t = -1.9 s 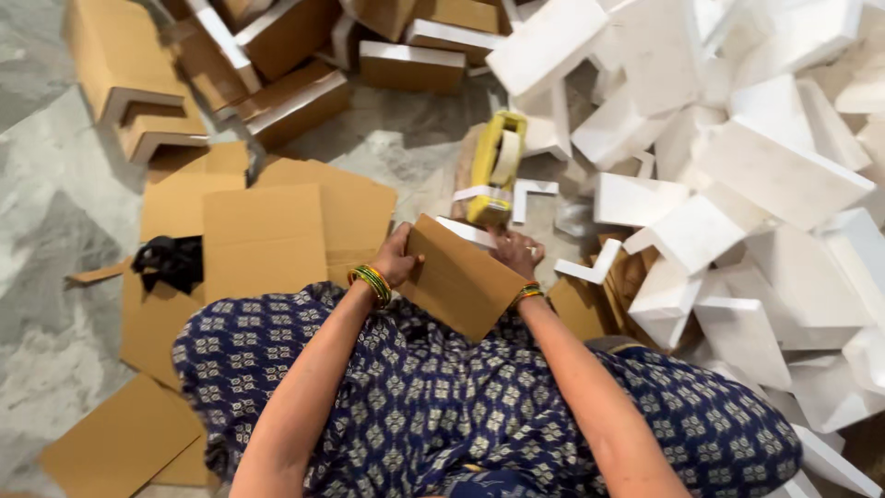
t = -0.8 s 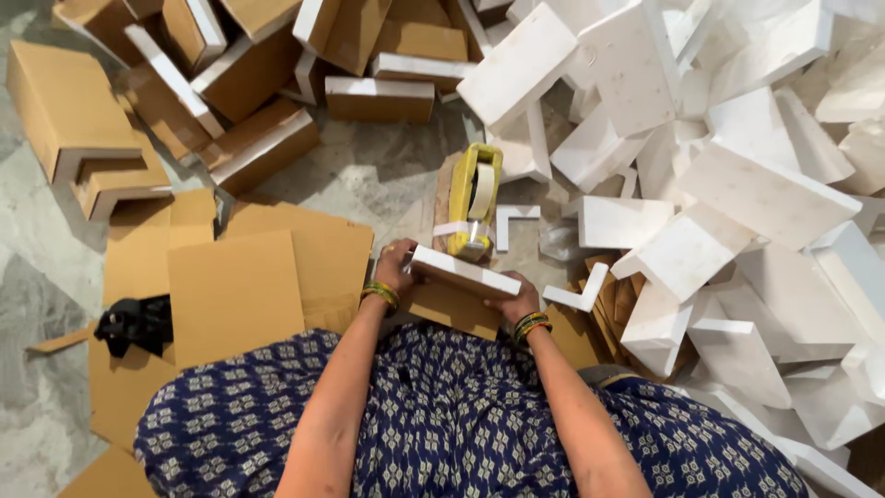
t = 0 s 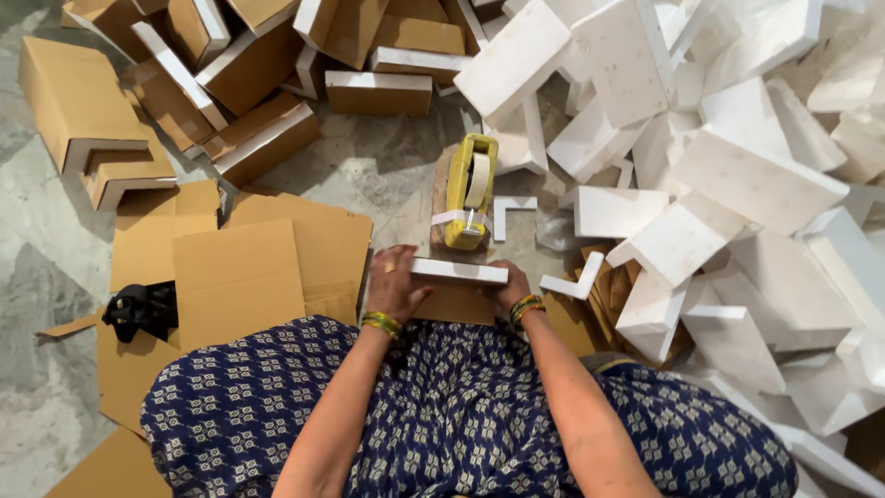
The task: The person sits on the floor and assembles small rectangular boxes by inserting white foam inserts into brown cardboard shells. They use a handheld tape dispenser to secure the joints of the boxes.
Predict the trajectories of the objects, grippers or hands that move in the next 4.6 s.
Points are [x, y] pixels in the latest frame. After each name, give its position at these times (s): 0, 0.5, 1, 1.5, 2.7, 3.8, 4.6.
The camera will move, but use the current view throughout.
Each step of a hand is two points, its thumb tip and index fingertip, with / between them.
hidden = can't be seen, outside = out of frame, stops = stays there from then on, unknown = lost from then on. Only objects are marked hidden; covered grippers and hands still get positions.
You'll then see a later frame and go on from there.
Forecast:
cardboard-covered foam corner piece: [455, 286] [432, 289] [429, 285] [428, 285] [428, 288] [425, 290] [431, 281]
left hand: [435, 291]/[420, 251] [452, 287]/[448, 258] [450, 282]/[445, 256] [450, 285]/[444, 261] [449, 281]/[448, 263] [451, 295]/[445, 267] [447, 286]/[446, 257]
right hand: [478, 290]/[484, 272] [456, 279]/[471, 256] [498, 288]/[517, 258] [460, 281]/[476, 263] [467, 305]/[468, 295] [481, 259]/[480, 258] [483, 290]/[476, 260]

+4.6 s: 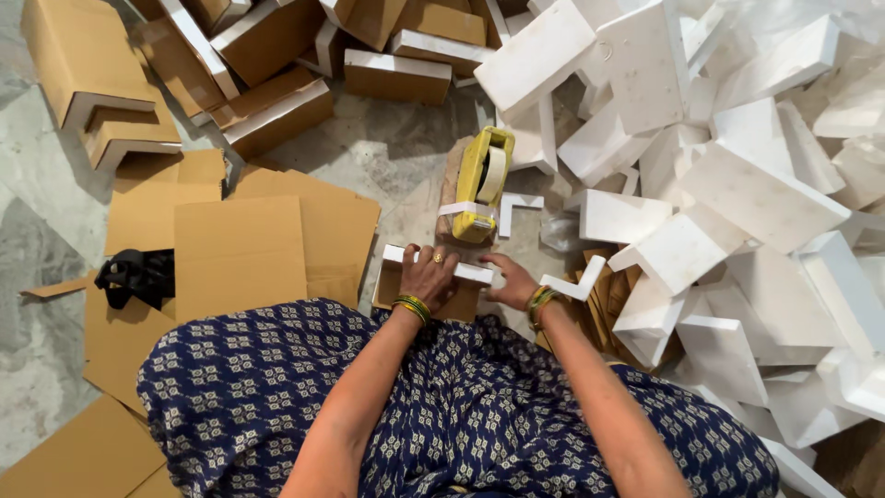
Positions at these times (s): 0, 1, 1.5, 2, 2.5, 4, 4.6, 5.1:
cardboard-covered foam corner piece: [434, 281] [473, 289] [484, 291] [479, 291] [476, 303] [441, 289] [426, 285] [421, 288]
left hand: [451, 287]/[452, 258] [437, 274]/[446, 248] [441, 277]/[452, 252] [441, 281]/[449, 256] [442, 292]/[448, 268] [461, 267]/[451, 229] [450, 272]/[457, 262] [453, 275]/[449, 263]
right hand: [484, 294]/[480, 262] [477, 212]/[481, 212] [446, 295]/[449, 290] [468, 271]/[476, 268] [457, 268]/[467, 262] [479, 287]/[484, 274] [497, 217]/[496, 220] [461, 304]/[466, 293]

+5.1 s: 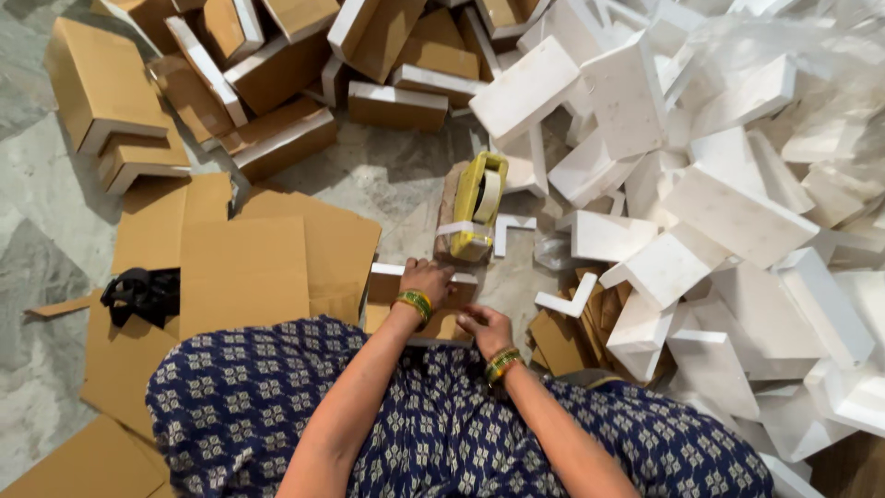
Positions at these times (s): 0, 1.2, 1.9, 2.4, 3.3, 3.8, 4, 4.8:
cardboard-covered foam corner piece: [422, 300] [439, 306] [424, 295] [464, 300] [475, 314] [483, 315] [484, 311] [489, 308]
left hand: [454, 288]/[449, 276] [471, 315]/[465, 284] [452, 301]/[447, 263] [427, 283]/[430, 272] [441, 294]/[452, 271] stops
right hand: [461, 317]/[465, 306] [468, 286]/[468, 293] [463, 295]/[471, 275] [502, 294]/[499, 278] [498, 285]/[512, 255] [463, 308]/[465, 305] [450, 315]/[456, 311] [470, 314]/[466, 310]

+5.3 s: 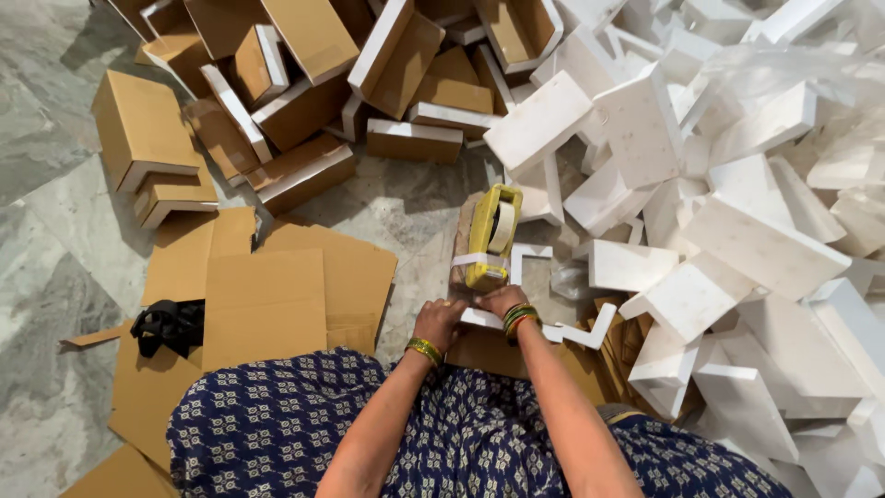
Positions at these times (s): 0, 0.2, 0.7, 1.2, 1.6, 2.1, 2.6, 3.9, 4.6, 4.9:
cardboard-covered foam corner piece: [501, 342] [497, 343] [512, 342] [482, 299] [501, 298] [488, 312] hidden hidden hidden hidden
white L-shaped foam insert: [680, 302] [680, 302] [680, 302] [680, 302] [680, 302] [680, 302] [680, 302] [495, 293] [459, 328] [453, 323]
flat creased cardboard sheet: [264, 307] [264, 307] [264, 307] [264, 307] [264, 307] [264, 307] [264, 307] [264, 307] [280, 290] [266, 283]
left hand: [459, 325]/[464, 305] [463, 329]/[469, 312] [469, 340]/[490, 329] [437, 304]/[432, 281] [448, 309]/[447, 281] [350, 244]/[348, 240] [357, 260]/[351, 247] [337, 258]/[331, 245] [339, 279]/[302, 264] [265, 247]/[259, 240]
right hand: [479, 294]/[485, 291] [479, 308]/[480, 301] [489, 312]/[480, 300] [576, 256]/[571, 239] [542, 295]/[539, 273] [517, 253]/[522, 249] [599, 36]/[598, 14] [556, 261]/[548, 258] [513, 320]/[512, 309] [499, 319]/[497, 306]

